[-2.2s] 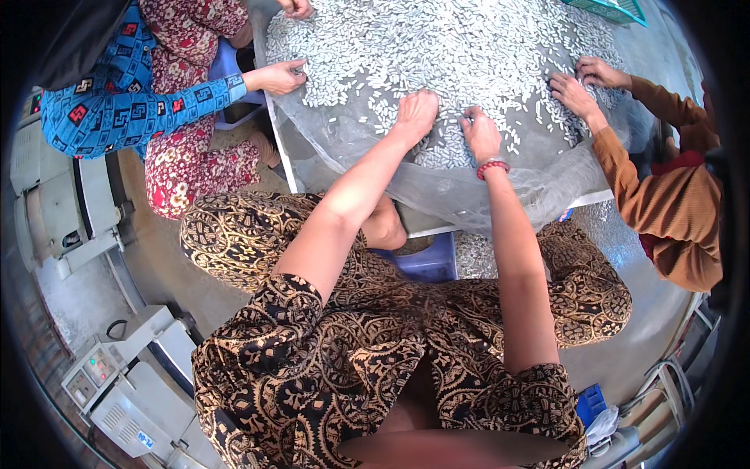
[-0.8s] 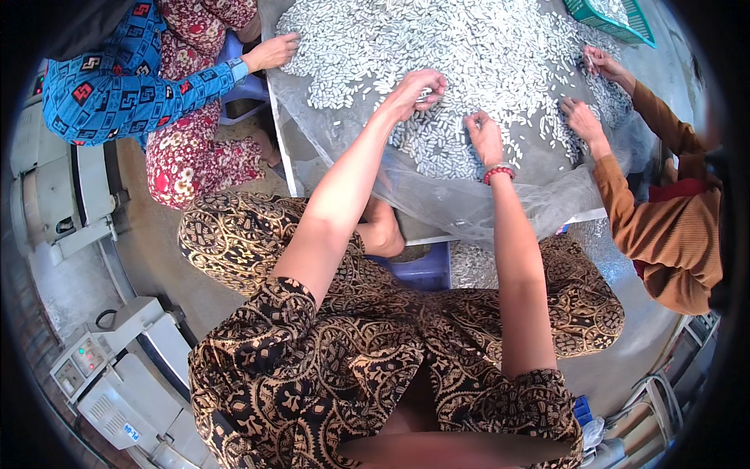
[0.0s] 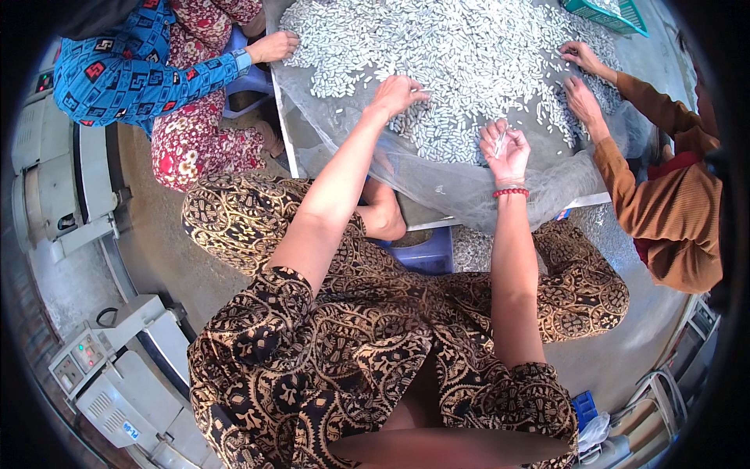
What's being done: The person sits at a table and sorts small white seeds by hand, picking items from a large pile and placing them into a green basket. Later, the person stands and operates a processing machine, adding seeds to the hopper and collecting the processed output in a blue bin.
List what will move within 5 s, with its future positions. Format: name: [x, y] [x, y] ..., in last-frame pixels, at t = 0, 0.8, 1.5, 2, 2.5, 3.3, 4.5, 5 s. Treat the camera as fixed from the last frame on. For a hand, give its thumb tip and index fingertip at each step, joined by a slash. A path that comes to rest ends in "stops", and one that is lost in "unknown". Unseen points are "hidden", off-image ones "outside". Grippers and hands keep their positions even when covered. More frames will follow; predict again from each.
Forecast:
handful of white seeds: [500, 144] [456, 110] [495, 135] [480, 146] [486, 129] [475, 137] [491, 139] [491, 153]
left hand: [426, 101]/[418, 90] [436, 121]/[425, 114] [419, 70]/[416, 65] [432, 97]/[421, 90] [478, 89]/[474, 82] [392, 86]/[383, 75] [407, 97]/[413, 93] [436, 39]/[436, 35]
right hand: [511, 123]/[503, 130] [443, 105]/[443, 97] [496, 109]/[493, 125] [487, 125]/[477, 118] [493, 112]/[482, 107] [485, 119]/[475, 120] [503, 122]/[493, 130] [505, 141]/[505, 128]

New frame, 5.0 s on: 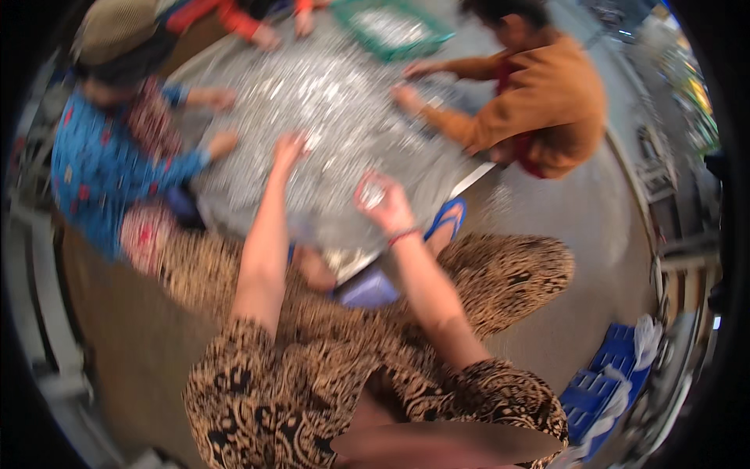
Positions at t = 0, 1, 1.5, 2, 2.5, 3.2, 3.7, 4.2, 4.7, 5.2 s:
handful of white seeds: [371, 193] [371, 185] [349, 180] [342, 190] [357, 182] [366, 166] [347, 169] [363, 174] [344, 181] [387, 59]
left hand: [304, 135]/[304, 134] [314, 208]/[318, 205] [280, 207]/[281, 200] [287, 178]/[289, 178] [298, 201]/[292, 197] [297, 194]/[296, 194] [266, 172]/[273, 170] [287, 180]/[279, 182] [314, 170]/[307, 163] [293, 148]/[291, 133]
right hand: [376, 179]/[372, 171] [373, 160]/[365, 163] [334, 165]/[335, 172] [333, 191]/[334, 187] [342, 179]/[345, 178] [361, 152]/[364, 158] [332, 177]/[342, 177] [357, 159]/[350, 161] [358, 166]/[337, 161] [400, 56]/[381, 50]

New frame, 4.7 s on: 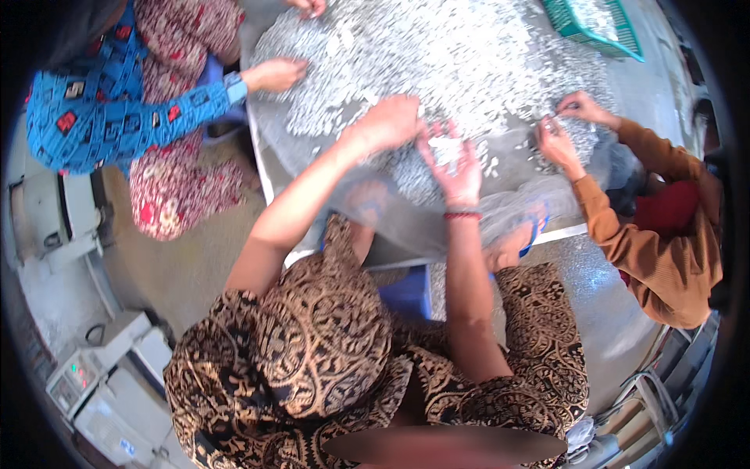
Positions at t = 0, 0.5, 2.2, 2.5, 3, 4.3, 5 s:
handful of white seeds: [446, 150] [566, 41] hidden hidden hidden hidden hidden
handful of white seeds: hidden hidden hidden hidden [466, 145] [447, 142] [462, 135]
left hand: [418, 125]/[412, 108] [404, 98]/[409, 75] [383, 136]/[379, 131] [391, 123]/[384, 122] [417, 123]/[411, 115] [408, 138]/[400, 133] [417, 144]/[409, 141]
right hand: [470, 140]/[449, 122] [583, 51]/[564, 26] [445, 134]/[441, 136] [452, 134]/[450, 136] [452, 139]/[452, 132] [438, 142]/[440, 140] [447, 128]/[455, 134]

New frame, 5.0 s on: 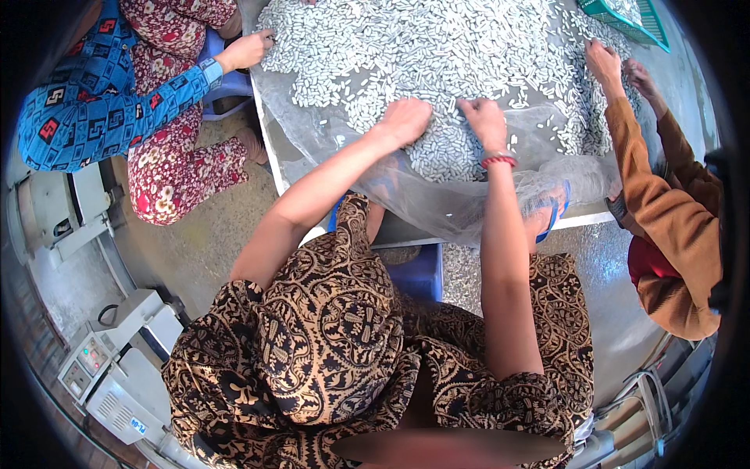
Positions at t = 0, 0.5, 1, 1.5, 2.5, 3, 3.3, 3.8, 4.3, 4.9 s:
handful of white seeds: [478, 111] [482, 130] [440, 132] [474, 111] [506, 124] [469, 122] [466, 119] [496, 116] [458, 119] [488, 124]
small bunch of white seeds: hidden hidden [347, 83] [383, 81] [365, 69] [377, 90] [382, 97] [360, 97] [398, 87] [347, 90]
left hand: [428, 119]/[419, 116] [408, 96]/[397, 97] [369, 87]/[366, 88] [388, 89]/[387, 81] [376, 47]/[381, 68] [389, 91]/[384, 90] [399, 81]/[395, 91] [372, 102]/[369, 99] [422, 79]/[422, 92] [369, 77]/[374, 86]
right hand: [462, 103]/[471, 110] [476, 114]/[474, 121] [427, 128]/[434, 126] [465, 110]/[472, 105] [512, 102]/[501, 119] [457, 116]/[464, 114] [454, 115]/[461, 113] [488, 96]/[482, 95] [443, 114]/[451, 110] [488, 99]/[484, 110]

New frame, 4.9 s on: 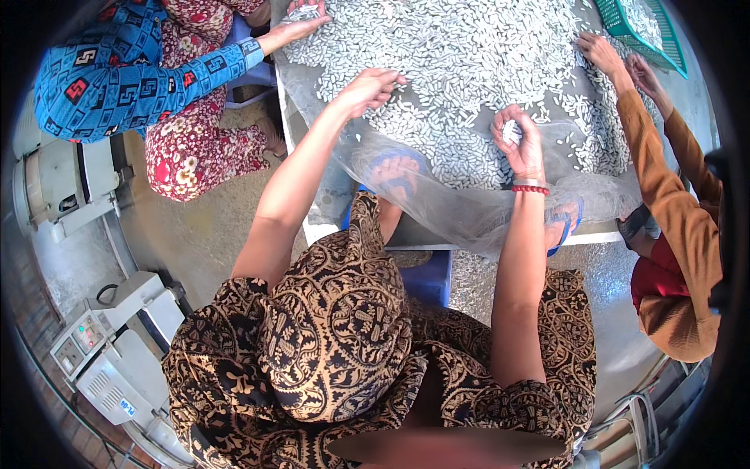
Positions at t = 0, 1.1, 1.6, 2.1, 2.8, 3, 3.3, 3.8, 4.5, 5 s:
handful of white seeds: [511, 132] [509, 139] [500, 142] [495, 145] [481, 112] [473, 119] [477, 128] [504, 111] [455, 95] [469, 120]
small bunch of white seeds: [377, 88] [421, 90] [397, 98] [381, 95] [408, 86] [398, 97] [384, 74] [372, 76] [351, 89] [373, 82]
left hand: [400, 78]/[404, 87] [439, 92]/[429, 93] [417, 103]/[412, 97] [396, 98]/[395, 93] [415, 96]/[413, 90] [412, 104]/[412, 97] [408, 82]/[402, 80] [384, 62]/[394, 66] [355, 80]/[360, 81] [389, 75]/[383, 75]
right hand: [512, 109]/[508, 119] [507, 113]/[492, 113] [490, 122]/[478, 108] [482, 125]/[482, 125] [466, 111]/[476, 109] [462, 113]/[468, 110] [464, 125]/[472, 121] [487, 103]/[494, 108] [444, 89]/[447, 89] [463, 106]/[460, 109]

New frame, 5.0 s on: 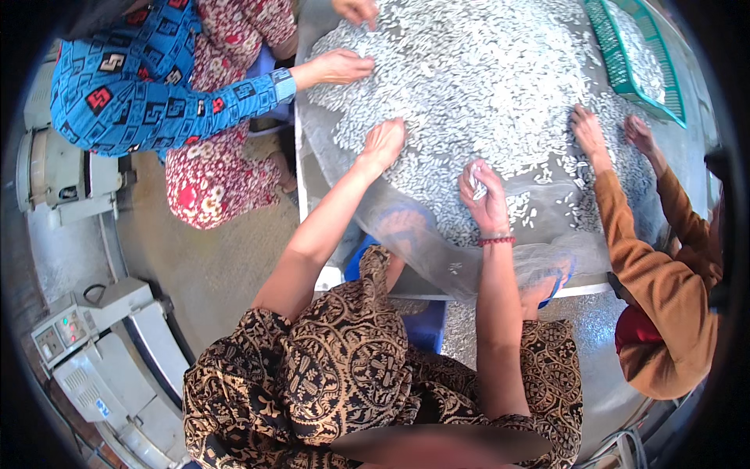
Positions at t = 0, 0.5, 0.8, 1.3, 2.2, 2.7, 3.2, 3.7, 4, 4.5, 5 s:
handful of white seeds: [477, 186] [500, 200] [480, 209] [494, 185] [488, 195] [632, 77] hidden hidden hidden hidden hidden
small bunch of white seeds: [388, 137] [390, 128] [388, 129] [442, 176] hidden hidden hidden hidden hidden hidden hidden
left hand: [405, 132]/[398, 130] [400, 135]/[398, 130] [406, 136]/[399, 126] [451, 149]/[463, 155] [500, 201]/[513, 200] [421, 119]/[430, 113] [444, 142]/[456, 98] [448, 162]/[466, 131] [468, 165]/[469, 148] [468, 173]/[457, 150] [453, 146]/[455, 151]
right hand: [473, 173]/[470, 174] [510, 187]/[506, 180] [494, 192]/[489, 185] [517, 161]/[498, 169] [502, 176]/[492, 156] [631, 89]/[624, 76] [512, 148]/[550, 124] [468, 175]/[491, 157] [485, 174]/[492, 154] [499, 184]/[508, 173] [499, 192]/[510, 179]

